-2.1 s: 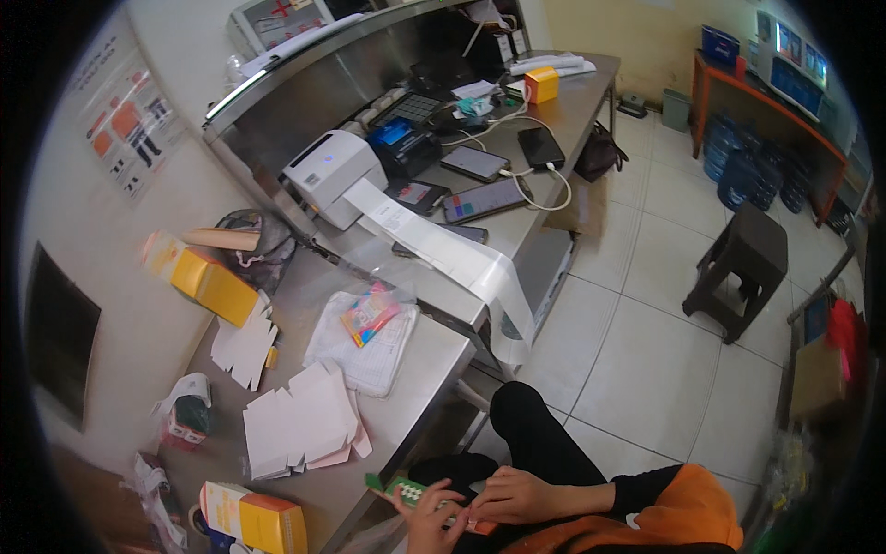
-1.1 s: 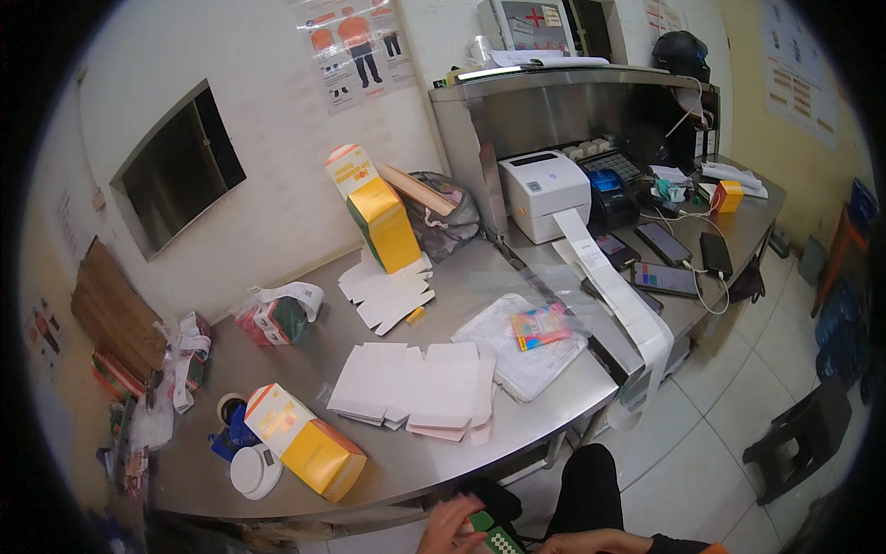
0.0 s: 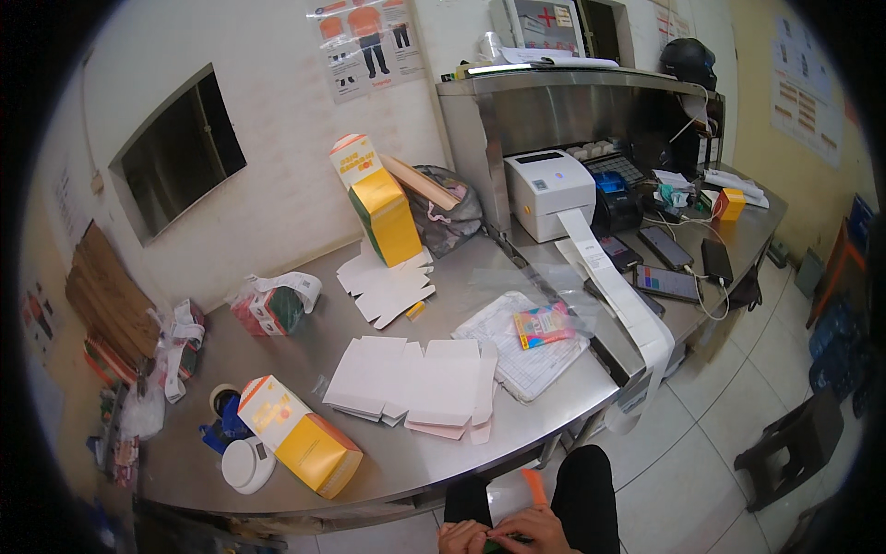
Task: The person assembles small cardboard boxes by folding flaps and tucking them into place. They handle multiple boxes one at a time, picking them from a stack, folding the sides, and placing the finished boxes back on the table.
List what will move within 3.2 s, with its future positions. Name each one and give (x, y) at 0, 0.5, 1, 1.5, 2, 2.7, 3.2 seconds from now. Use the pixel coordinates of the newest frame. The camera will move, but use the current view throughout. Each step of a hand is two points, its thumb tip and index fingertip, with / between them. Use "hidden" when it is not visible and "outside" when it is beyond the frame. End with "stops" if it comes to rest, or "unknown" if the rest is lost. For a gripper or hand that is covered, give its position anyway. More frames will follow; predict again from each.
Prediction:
yellow and green cardboard box: (512, 504) (515, 516) (495, 524) (451, 517) (497, 518) (504, 539) (505, 537)
left hand: (488, 531)/(487, 539) (497, 545)/(488, 551) (493, 526)/(455, 500) (509, 542)/(506, 536) (514, 544)/(521, 535) outside (469, 522)/(483, 522)
right hand: (500, 539)/(499, 533) (497, 549)/(502, 542) (537, 517)/(509, 509) (503, 526)/(495, 522) (519, 538)/(508, 536) outside (524, 533)/(526, 519)

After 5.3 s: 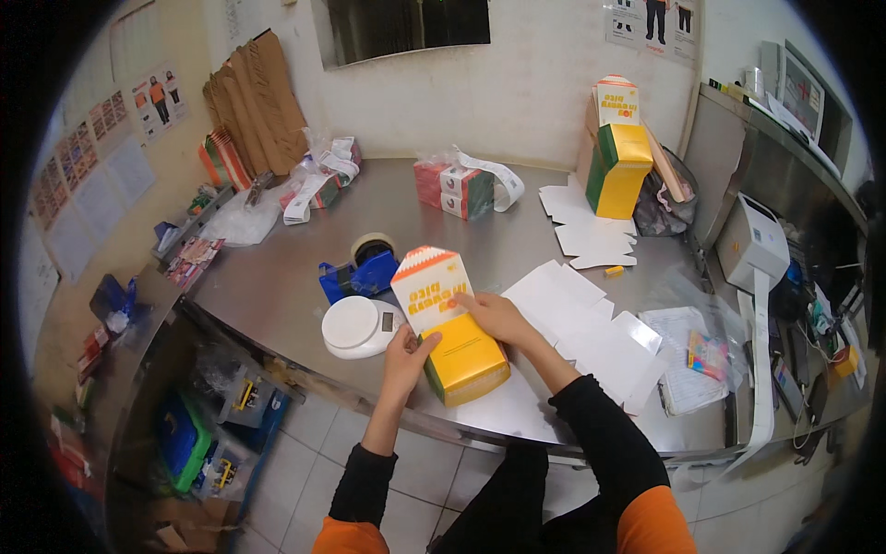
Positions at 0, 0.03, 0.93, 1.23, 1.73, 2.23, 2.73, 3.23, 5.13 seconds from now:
yellow and green cardboard box: (581, 330) (581, 330) (581, 330) (561, 297) (566, 309) (616, 286) (705, 401) (655, 485) (601, 502)
flat white box blank: hidden hidden hidden hidden hidden hidden (582, 321) (587, 343) (587, 343)
left hand: (442, 335)/(430, 327) (442, 336)/(432, 331) (452, 291)/(456, 281) (454, 305)/(451, 284) (439, 282)/(441, 269) (569, 315)/(558, 243) (639, 434)/(644, 430) (707, 551)/(707, 548) (594, 505)/(584, 464)
right hand: (463, 298)/(467, 303) (462, 302)/(470, 304) (497, 295)/(494, 280) (539, 314)/(544, 306) (546, 308)/(552, 316) (612, 318)/(618, 306) (681, 437)/(686, 434) (705, 553)/(707, 553) (656, 497)/(627, 500)

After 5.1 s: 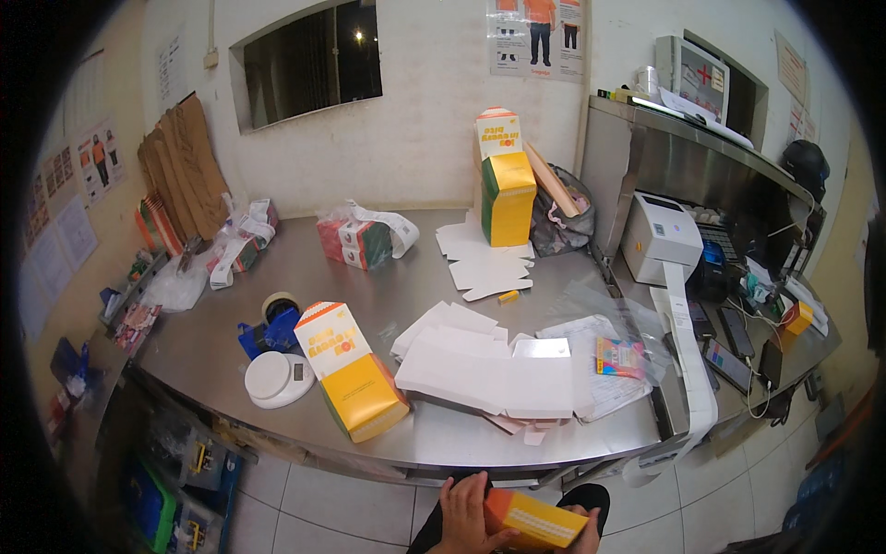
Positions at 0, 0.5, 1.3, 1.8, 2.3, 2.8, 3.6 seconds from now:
yellow and green cardboard box: (533, 519) (522, 526) (485, 507) (524, 549) (463, 489) (519, 548) (528, 527)
left hand: (520, 524)/(496, 487) (527, 533)/(523, 527) (523, 553)/(528, 541) outside/(519, 548) (392, 467)/(413, 455) (503, 543)/(497, 529) (503, 549)/(511, 542)
right hand: (593, 506)/(562, 514) (550, 518)/(548, 517) (537, 543)/(531, 543) (535, 544)/(534, 537) (504, 517)/(514, 485) (523, 534)/(520, 513) (514, 540)/(513, 531)

